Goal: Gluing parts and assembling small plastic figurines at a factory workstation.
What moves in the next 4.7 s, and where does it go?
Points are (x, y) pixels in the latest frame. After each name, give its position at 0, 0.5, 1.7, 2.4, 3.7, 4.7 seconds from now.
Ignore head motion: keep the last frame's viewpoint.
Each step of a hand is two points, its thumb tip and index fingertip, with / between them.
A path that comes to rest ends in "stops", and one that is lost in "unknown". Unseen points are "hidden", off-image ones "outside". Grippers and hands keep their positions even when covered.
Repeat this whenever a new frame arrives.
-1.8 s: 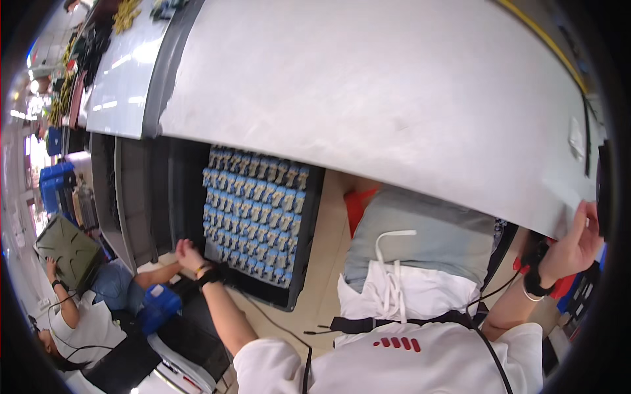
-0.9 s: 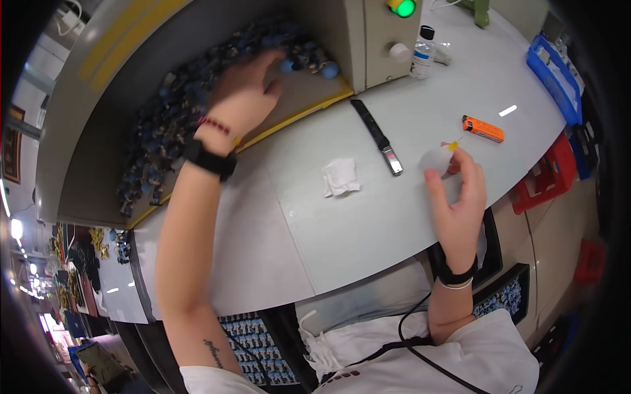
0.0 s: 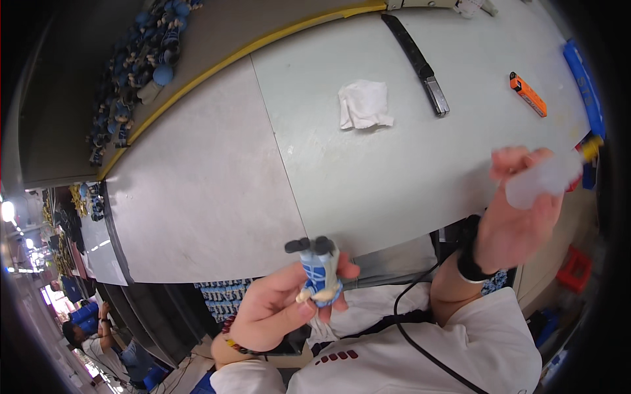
blue-haired plastic figurine with grey cape: (319, 272) (304, 272) (297, 269) (292, 277) (312, 284) (320, 282)
translucent glue bottle with yellow needle tip: (544, 178) (452, 298) (470, 301) (468, 285) (441, 303) (409, 326)
left hand: (317, 308)/(339, 263) (318, 308)/(310, 258) (314, 301)/(320, 270) (309, 304)/(316, 281) (317, 331)/(312, 264) (340, 339)/(318, 265)
right hand: (554, 193)/(533, 140) (495, 323)/(466, 281) (516, 332)/(470, 292) (521, 309)/(470, 276) (483, 338)/(449, 299) (392, 356)/(390, 305)

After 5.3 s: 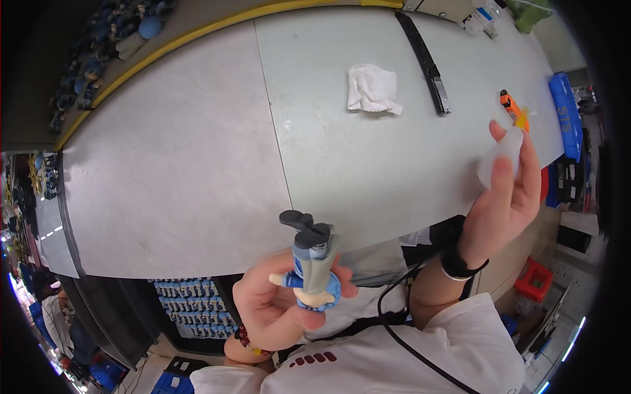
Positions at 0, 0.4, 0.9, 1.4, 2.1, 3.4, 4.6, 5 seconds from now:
blue-haired plastic figurine with grey cape: (313, 266) (338, 281) (359, 298) (359, 301) (363, 302) (360, 297) (289, 304) (271, 305)
translucent glue bottle with yellow needle tip: (501, 158) (493, 135) (493, 135) (493, 135) (493, 135) (493, 135) (521, 191) (500, 256)
left hand: (312, 314)/(313, 251) (334, 336)/(327, 271) (349, 353)/(342, 285) (353, 357)/(334, 295) (354, 357)/(339, 298) (353, 341)/(334, 290) (331, 329)/(322, 271) (313, 330)/(304, 287)
right hand: (514, 163)/(526, 129) (528, 197)/(549, 198) (370, 323)/(394, 325) (371, 323)/(399, 329) (367, 330)/(396, 332) (365, 323)/(399, 333) (519, 191)/(508, 150) (492, 307)/(502, 231)

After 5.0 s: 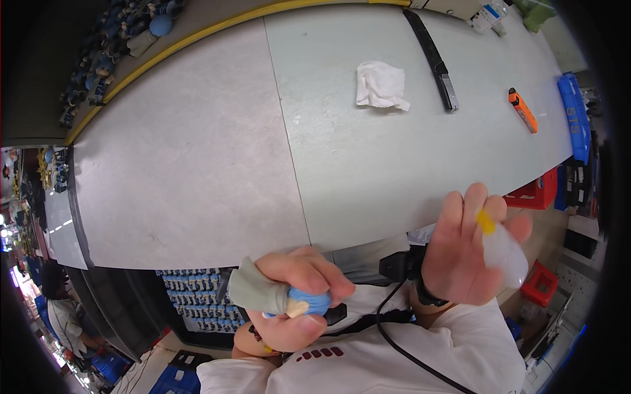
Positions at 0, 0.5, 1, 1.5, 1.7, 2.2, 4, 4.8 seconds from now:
blue-haired plastic figurine with grey cape: (276, 295) (277, 295) (280, 298) (285, 298) (296, 309) (307, 295) (357, 319) (367, 315)
translucent glue bottle with yellow needle tip: (503, 252) (437, 318) (435, 312) (483, 274) (510, 178) (486, 134) stops
left hand: (317, 322)/(309, 279) (320, 326)/(297, 273) (323, 328)/(298, 277) (339, 332)/(312, 282) (338, 352)/(307, 287) (333, 329)/(289, 264) (359, 324)/(360, 318) (354, 308)/(353, 282)
right hand: (495, 305)/(506, 227) (439, 372)/(420, 308) (441, 365)/(411, 302) (472, 315)/(487, 238) (518, 184)/(529, 138) (513, 138)/(538, 120) (380, 325)/(350, 294) (381, 322)/(351, 303)

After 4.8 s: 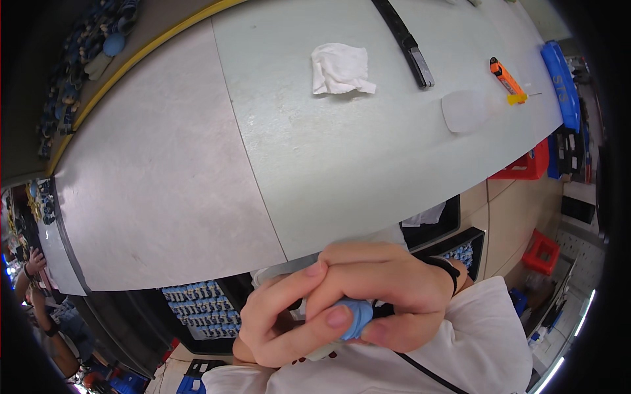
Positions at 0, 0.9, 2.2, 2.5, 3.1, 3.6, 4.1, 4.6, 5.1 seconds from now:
blue-haired plastic figurine with grey cape: (350, 322) (352, 303) (333, 338) (332, 343) (327, 345) (327, 344) (342, 335) (321, 321) (324, 315)
left hand: (339, 313)/(328, 290) (352, 296)/(341, 297) (327, 338)/(331, 357) (345, 339)/(329, 350) (339, 350)/(320, 353) (350, 348)/(326, 357) (357, 343)/(324, 342) (326, 339)/(298, 322) (320, 325)/(309, 305)
right hand: (365, 329)/(330, 312) (358, 312)/(338, 306) (350, 347)/(319, 338) (349, 349)/(315, 345) (347, 347)/(302, 346) (350, 348)/(303, 348) (350, 345)/(310, 331) (339, 332)/(298, 308) (334, 328)/(306, 300)

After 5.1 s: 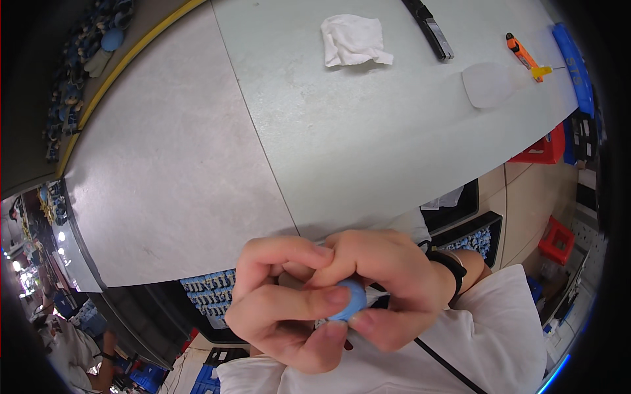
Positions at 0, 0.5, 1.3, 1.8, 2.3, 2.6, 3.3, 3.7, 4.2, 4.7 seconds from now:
blue-haired plastic figurine with grey cape: (345, 304) (350, 308) (353, 319) (362, 317) (357, 318) (347, 324) (355, 333) (359, 338) (361, 332) (357, 329)
left hand: (341, 316)/(330, 295) (340, 317)/(333, 307) (367, 303)/(340, 308) (353, 308)/(350, 322) (351, 314)/(340, 322) (360, 336)/(308, 333) (331, 322)/(318, 323) (333, 332)/(318, 341) (340, 344)/(328, 346) (344, 356)/(330, 351)
right hand: (356, 319)/(326, 288) (351, 321)/(338, 301) (365, 342)/(330, 313) (357, 335)/(327, 318) (349, 338)/(327, 321) (350, 338)/(326, 315) (346, 341)/(327, 331) (357, 353)/(340, 344) (357, 363)/(341, 338) (346, 343)/(323, 328)

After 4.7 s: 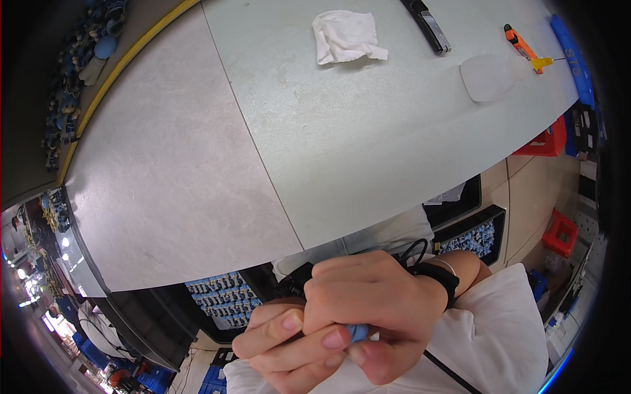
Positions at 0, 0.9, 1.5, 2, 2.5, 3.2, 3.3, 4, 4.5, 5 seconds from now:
blue-haired plastic figurine with grey cape: (357, 333) (350, 335) (355, 333) (349, 334) (356, 342) (359, 332) (360, 332) (344, 334) (331, 311) (329, 310)
left hand: (345, 358)/(331, 355) (338, 340)/(330, 349) (340, 334)/(318, 342) (333, 337)/(317, 347) (345, 365)/(327, 353) (355, 347)/(335, 343) (357, 347)/(337, 345) (338, 333)/(296, 346) (302, 339)/(281, 271) (333, 335)/(293, 290)
right hand: (346, 348)/(323, 333) (353, 344)/(322, 334) (349, 349)/(323, 338) (355, 344)/(319, 330) (346, 345)/(325, 337) (346, 344)/(327, 331) (348, 344)/(328, 332) (356, 341)/(317, 323) (387, 320)/(334, 272) (370, 296)/(335, 257)

